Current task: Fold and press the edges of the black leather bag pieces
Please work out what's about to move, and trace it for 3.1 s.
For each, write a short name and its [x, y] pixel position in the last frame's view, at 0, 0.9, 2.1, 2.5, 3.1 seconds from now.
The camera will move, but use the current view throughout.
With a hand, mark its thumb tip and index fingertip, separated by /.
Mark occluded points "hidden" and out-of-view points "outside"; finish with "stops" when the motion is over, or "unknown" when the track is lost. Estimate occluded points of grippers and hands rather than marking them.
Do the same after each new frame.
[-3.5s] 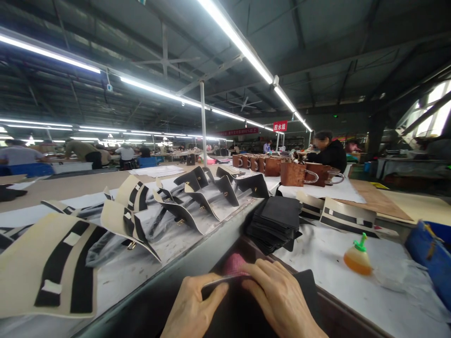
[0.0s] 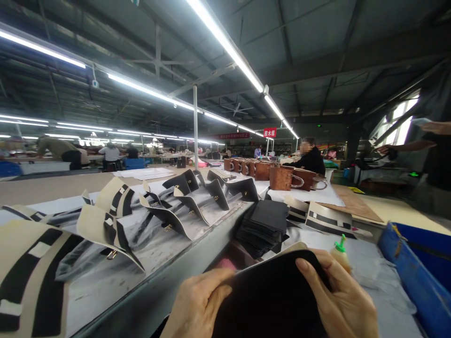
black leather bag panel with wrapped handle: [268, 299] [291, 296] [281, 294] [283, 299] [281, 308]
right hand: [298, 257]/[297, 261] [312, 264]/[311, 276] [286, 268]/[292, 284] [281, 270]/[290, 266] unknown

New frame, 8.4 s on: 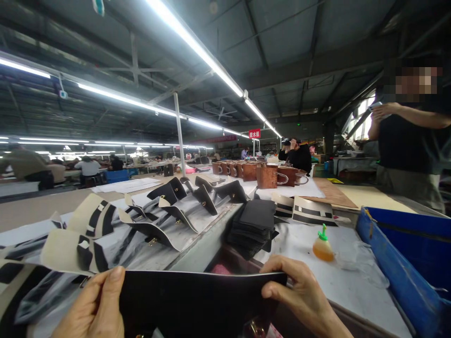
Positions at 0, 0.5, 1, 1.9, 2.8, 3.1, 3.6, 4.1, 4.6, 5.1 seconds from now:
black leather bag panel with wrapped handle: [197, 302] [204, 301] [209, 296] [232, 297] [233, 293] [233, 293] [233, 293] [229, 292] [221, 285] [222, 285]
right hand: [256, 283]/[264, 285] [224, 275]/[223, 268] [252, 274]/[250, 264] [270, 245]/[277, 262] [257, 244]/[254, 251] [233, 272]/[235, 268] [254, 227]/[242, 257] [234, 250]/[235, 255] [244, 271]/[235, 257] [255, 230]/[253, 237]

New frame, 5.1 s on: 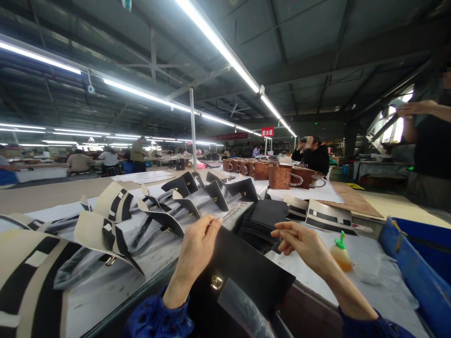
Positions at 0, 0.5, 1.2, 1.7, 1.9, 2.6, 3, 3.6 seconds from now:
black leather bag panel with wrapped handle: [240, 282] [243, 287] [238, 285] [239, 284] [240, 284] [243, 280] [258, 282] [307, 259]
left hand: [222, 218]/[216, 236] [233, 220]/[227, 237] [232, 220]/[225, 238] [232, 218]/[224, 237] [231, 217]/[226, 236] [209, 208]/[205, 224] [220, 208]/[216, 220] [253, 231]/[248, 223]
right hand: [273, 231]/[270, 237] [238, 271]/[242, 269] [247, 280]/[245, 270] [244, 266]/[248, 268] [243, 262]/[250, 267] [288, 243]/[270, 251] [298, 256]/[273, 241] [335, 245]/[316, 227]

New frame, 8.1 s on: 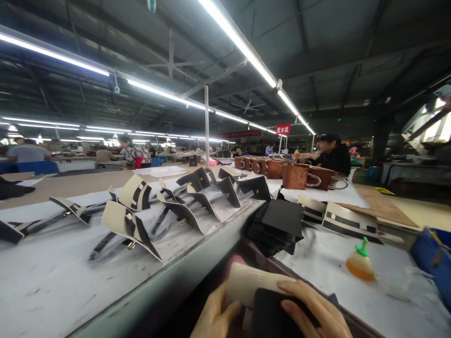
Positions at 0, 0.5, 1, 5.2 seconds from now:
beige bag panel with black strips: [250, 286] [242, 290] [249, 287] [281, 264]
flat black leather sheet: [269, 299] [261, 315] [262, 316] [276, 298]
left hand: [247, 298]/[250, 283] [250, 296]/[251, 267] [251, 310]/[254, 273] unknown

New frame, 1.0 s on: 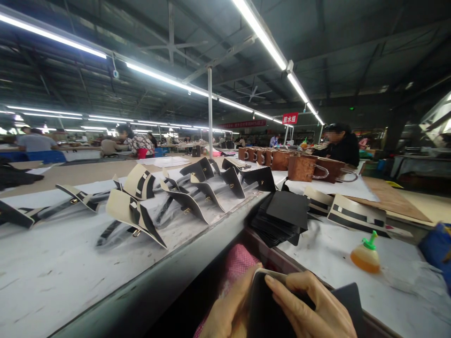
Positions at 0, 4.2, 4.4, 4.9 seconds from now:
beige bag panel with black strips: [257, 280] [289, 257] [296, 258] [313, 271]
flat black leather sheet: [271, 310] [283, 290] [292, 295] [313, 304]
right hand: [286, 293]/[268, 277] [342, 291]/[316, 280] [345, 292]/[322, 292] unknown

